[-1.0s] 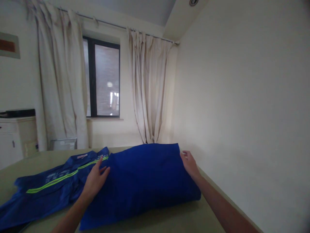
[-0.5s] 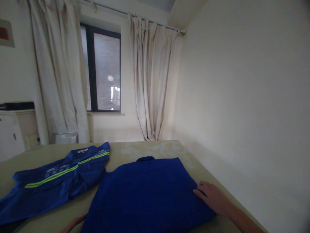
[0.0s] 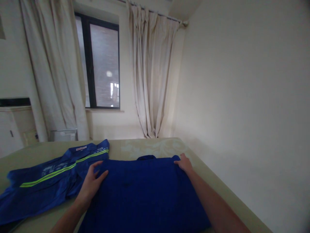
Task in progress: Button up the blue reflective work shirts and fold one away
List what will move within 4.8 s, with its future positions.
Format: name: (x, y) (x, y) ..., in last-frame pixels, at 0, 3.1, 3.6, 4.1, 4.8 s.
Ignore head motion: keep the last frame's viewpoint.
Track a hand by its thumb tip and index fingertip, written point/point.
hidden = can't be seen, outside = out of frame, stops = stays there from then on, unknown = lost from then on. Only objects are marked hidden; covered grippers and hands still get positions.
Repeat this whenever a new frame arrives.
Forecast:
folded blue work shirt: (144, 195) (142, 208) (138, 206) (149, 201) (176, 154)
blue work shirt with neon reflective stripes: (56, 180) (56, 180) (56, 180) (56, 180) (93, 186)
left hand: (110, 168)/(103, 162) (123, 227)/(107, 192) unknown
right hand: (176, 160)/(179, 155) outside/(165, 216) outside/(159, 224) (144, 208)/(143, 190) (165, 162)/(167, 157)

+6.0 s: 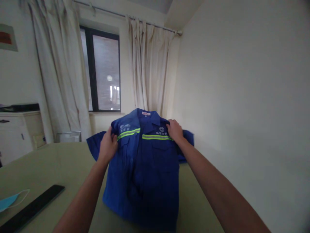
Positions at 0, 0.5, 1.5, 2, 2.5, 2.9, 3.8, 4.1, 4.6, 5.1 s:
blue work shirt with neon reflective stripes: (141, 167) (140, 180) (140, 192) (133, 174) (131, 195) (128, 178) (135, 174) (137, 174) (137, 180) (136, 187)
right hand: (167, 124)/(168, 122) (174, 215)/(173, 193) (163, 195)/(165, 193) (151, 173)/(152, 169) (164, 190)/(163, 191) (147, 162)/(148, 159) (160, 148)/(158, 144) (151, 197)/(152, 180) outside/(146, 210) (154, 194)/(153, 199)

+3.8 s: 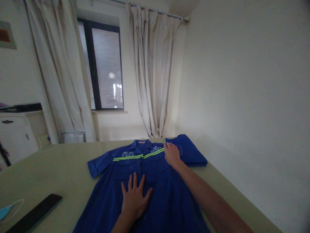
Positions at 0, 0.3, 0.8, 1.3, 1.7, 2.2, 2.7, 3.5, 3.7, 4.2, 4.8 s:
blue work shirt with neon reflective stripes: (140, 183) (142, 183) (143, 189) (141, 194) (141, 195) (144, 207) (144, 206) (142, 206) (143, 204) (144, 208) (143, 209)
left hand: (151, 188)/(144, 175) (140, 172)/(142, 168) outside/(151, 226) (147, 224)/(150, 219) outside/(150, 232) outside/(154, 227) outside/(151, 225) outside outside outside outside
right hand: (167, 151)/(164, 146) (159, 210)/(160, 188) outside/(154, 228) (163, 209)/(162, 214) (167, 206)/(164, 206) (157, 229)/(156, 232) outside outside (155, 232)/outside outside outside

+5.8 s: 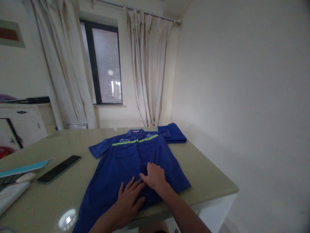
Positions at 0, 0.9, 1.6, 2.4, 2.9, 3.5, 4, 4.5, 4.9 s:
left hand: (141, 196)/(146, 184) (138, 168)/(140, 171) (138, 171)/(142, 166) (138, 171)/(144, 162) (138, 172)/(145, 165) (136, 172)/(140, 170) (139, 170)/(140, 168) (139, 171)/(140, 169) (139, 172)/(142, 172)
right hand: (142, 171)/(147, 168) (147, 165)/(145, 165) (143, 169)/(143, 169) (144, 168)/(144, 169) (143, 170)/(143, 172) (143, 169)/(141, 169) (142, 170)/(141, 171) (142, 171)/(141, 171) (142, 168)/(142, 171)

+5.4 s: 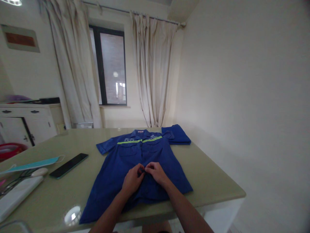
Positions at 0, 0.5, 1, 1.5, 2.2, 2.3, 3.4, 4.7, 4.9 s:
blue work shirt with neon reflective stripes: (140, 168) (140, 168) (140, 173) (140, 175) stops
left hand: (143, 172)/(144, 170) (143, 173)/(145, 173) (142, 187)/(145, 175) (142, 168)/(144, 168) stops

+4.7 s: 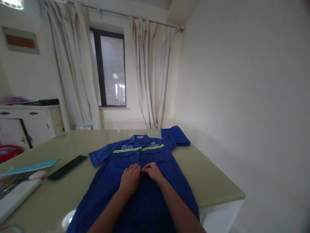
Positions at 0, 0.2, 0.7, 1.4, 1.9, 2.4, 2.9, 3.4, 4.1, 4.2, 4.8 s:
left hand: (139, 173)/(140, 173) (140, 172)/(141, 172) (142, 185)/(141, 174) (140, 168)/(140, 169) (138, 169)/(141, 169) (138, 169)/(141, 170) (138, 168)/(143, 167) (139, 170)/(141, 169) (141, 168)/(145, 165) (143, 168)/(147, 165) (141, 168)/(142, 169)
right hand: (143, 170)/(141, 171) (143, 170)/(142, 172) (141, 165)/(144, 166) (147, 164)/(145, 159) (142, 169)/(142, 161) (143, 167)/(139, 162) (143, 169)/(141, 163) (143, 167)/(142, 163) (141, 163)/(143, 161) (141, 162)/(143, 161) (143, 165)/(144, 162)

